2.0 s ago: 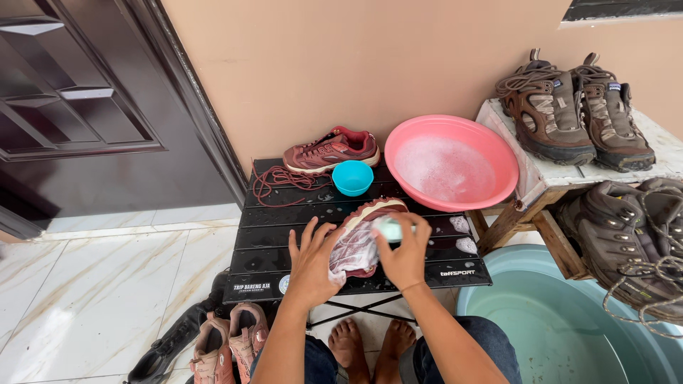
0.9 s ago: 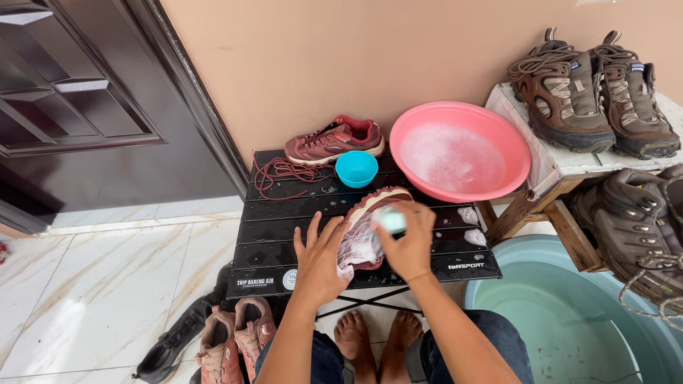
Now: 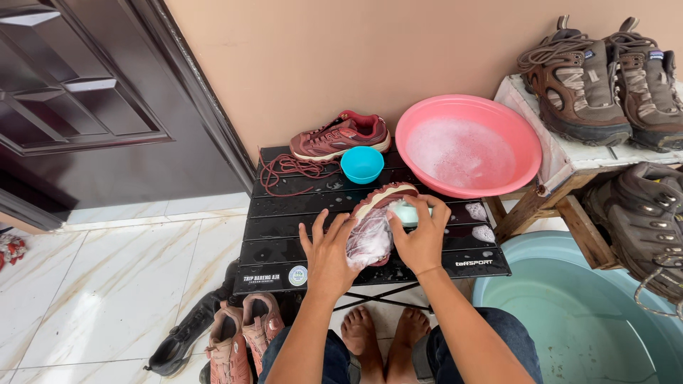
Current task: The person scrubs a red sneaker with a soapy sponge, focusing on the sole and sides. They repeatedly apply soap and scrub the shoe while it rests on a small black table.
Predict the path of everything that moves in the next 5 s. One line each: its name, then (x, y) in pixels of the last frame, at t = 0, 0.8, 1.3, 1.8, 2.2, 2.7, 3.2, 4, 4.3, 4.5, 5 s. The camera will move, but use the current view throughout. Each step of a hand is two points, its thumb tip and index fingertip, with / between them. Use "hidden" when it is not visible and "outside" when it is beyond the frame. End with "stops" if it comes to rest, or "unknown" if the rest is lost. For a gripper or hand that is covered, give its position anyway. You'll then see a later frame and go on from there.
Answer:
mint green scrubbing brush: (407, 213) (407, 213) (403, 214) (385, 222) (395, 220) (462, 168) (448, 175) (413, 214) (395, 227) (418, 209) (414, 213)
left hand: (362, 260)/(354, 223) (364, 261)/(355, 222) (366, 267)/(355, 220) (374, 265)/(350, 217) (350, 267)/(349, 220) (354, 266)/(362, 225) (372, 263)/(369, 222) (369, 257)/(354, 207) (378, 256)/(364, 212) (385, 259)/(367, 214) (372, 253)/(367, 215)
right hand: (393, 215)/(405, 200) (398, 216)/(407, 200) (390, 218)/(398, 202) (370, 225)/(377, 207) (379, 225)/(388, 206) (450, 178)/(457, 164) (442, 185)/(443, 176) (401, 217)/(409, 201) (382, 232)/(388, 215) (405, 215)/(416, 198) (400, 219)/(410, 203)

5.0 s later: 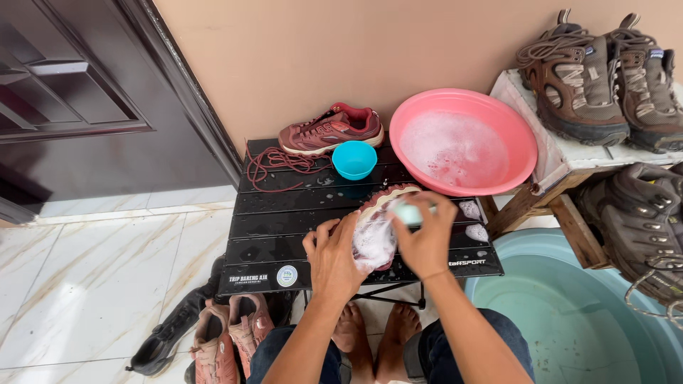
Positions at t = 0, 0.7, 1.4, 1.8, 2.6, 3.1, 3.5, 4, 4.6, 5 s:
mint green scrubbing brush: (408, 213) (418, 208) (383, 232) (421, 207) (409, 216) (400, 239) (424, 216) (417, 224) (426, 218) (412, 235)
left hand: (364, 254)/(359, 214) (383, 264)/(368, 226) (383, 256)/(360, 221) (390, 259)/(360, 220) (390, 260)/(361, 218) (387, 261)/(357, 218) (381, 259)/(360, 215) stops
right hand: (393, 219)/(404, 203) (399, 212)/(417, 194) (368, 240)/(373, 219) (406, 211)/(421, 194) (394, 219)/(405, 206) (381, 249)/(386, 228) (406, 220)/(419, 202) (400, 230)/(408, 211) (410, 223)/(421, 206) (391, 244)/(401, 224)

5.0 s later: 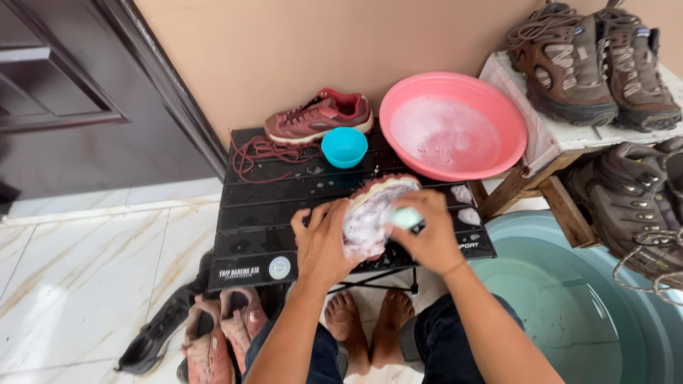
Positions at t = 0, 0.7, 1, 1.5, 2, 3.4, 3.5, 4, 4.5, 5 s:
mint green scrubbing brush: (406, 218) (405, 211) (398, 223) (401, 217) (419, 201) (397, 230) (408, 217) (405, 223) (392, 230) (394, 228)
left hand: (372, 239)/(350, 204) (373, 236)/(351, 200) (370, 239)/(349, 200) (370, 240)/(351, 200) (358, 240)/(352, 200) (364, 242)/(352, 207) (361, 243)/(351, 207) (361, 242)/(350, 206) (363, 243)/(353, 205) (373, 241)/(355, 205)
right hand: (385, 227)/(394, 207) (385, 218)/(398, 199) (376, 232)/(385, 209) (381, 224)/(389, 204) (402, 205)/(414, 187) (374, 246)/(381, 219) (389, 230)/(397, 206) (383, 235)/(390, 210) (374, 239)/(378, 217) (380, 239)/(380, 215)

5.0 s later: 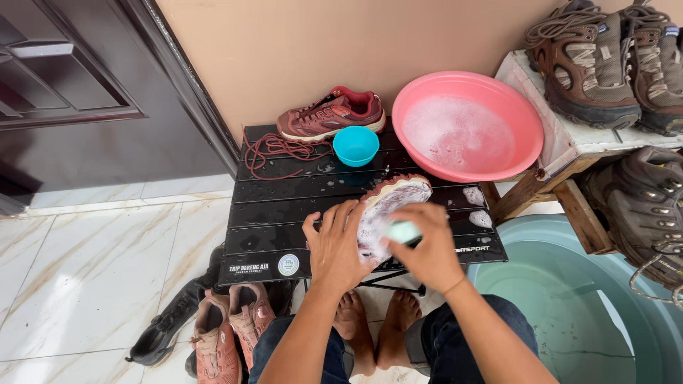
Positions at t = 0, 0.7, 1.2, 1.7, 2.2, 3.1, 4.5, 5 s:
mint green scrubbing brush: (402, 230) (410, 223) (398, 227) (421, 223) (409, 222) (435, 189) (412, 210) (401, 225)
right hand: (388, 241)/(389, 218) (396, 229)/(402, 211) (385, 237)/(385, 215) (403, 230)/(410, 209) (393, 229)/(401, 208) (418, 189)/(434, 171) (392, 215)/(408, 194) (379, 231)/(393, 208)

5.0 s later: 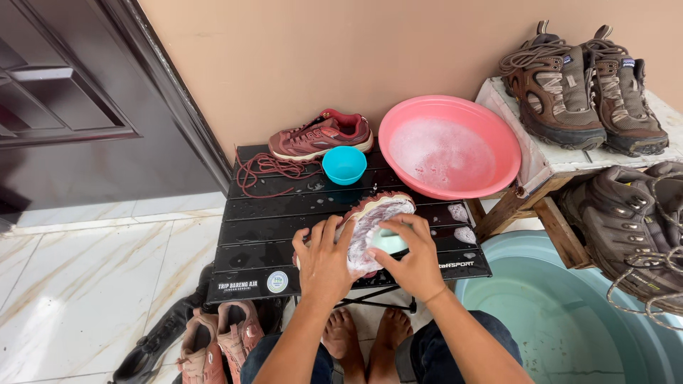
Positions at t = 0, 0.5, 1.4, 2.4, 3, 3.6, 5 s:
mint green scrubbing brush: (390, 242) (403, 225) (394, 232) (405, 227) (417, 216) (418, 219) (397, 240)
left hand: (364, 261)/(352, 223) (373, 265)/(352, 222) (377, 257)/(349, 225) (379, 262)/(350, 224) (382, 264)/(351, 225) (382, 263)/(352, 226) (365, 259)/(350, 219)
right hand: (368, 248)/(381, 225) (388, 230)/(402, 212) (373, 236)/(392, 213) (390, 231)/(397, 213) (398, 217)/(418, 197) (400, 220)/(415, 203) (376, 244)/(390, 226)

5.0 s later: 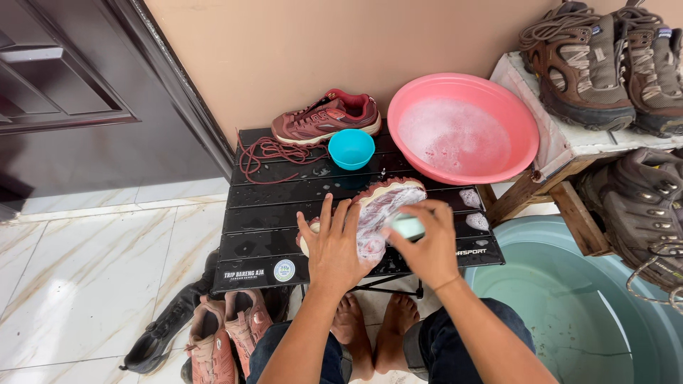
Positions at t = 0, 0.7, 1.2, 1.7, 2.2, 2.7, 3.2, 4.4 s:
mint green scrubbing brush: (407, 227) (473, 181) (448, 151) (377, 226) (378, 220) (402, 192) (417, 193) (398, 222)
left hand: (374, 247)/(358, 206) (380, 260)/(367, 212) (386, 252)/(372, 210) (380, 249)/(350, 192) (382, 249)/(350, 190) (390, 248)/(350, 188) (388, 249)/(352, 190) (386, 248)/(355, 196)
right hand: (385, 232)/(400, 213) (453, 177)/(478, 161) (435, 159)/(452, 150) (361, 236)/(365, 212) (366, 226)/(371, 205) (392, 198)/(400, 177) (405, 199)/(412, 179) (386, 229)/(385, 209)

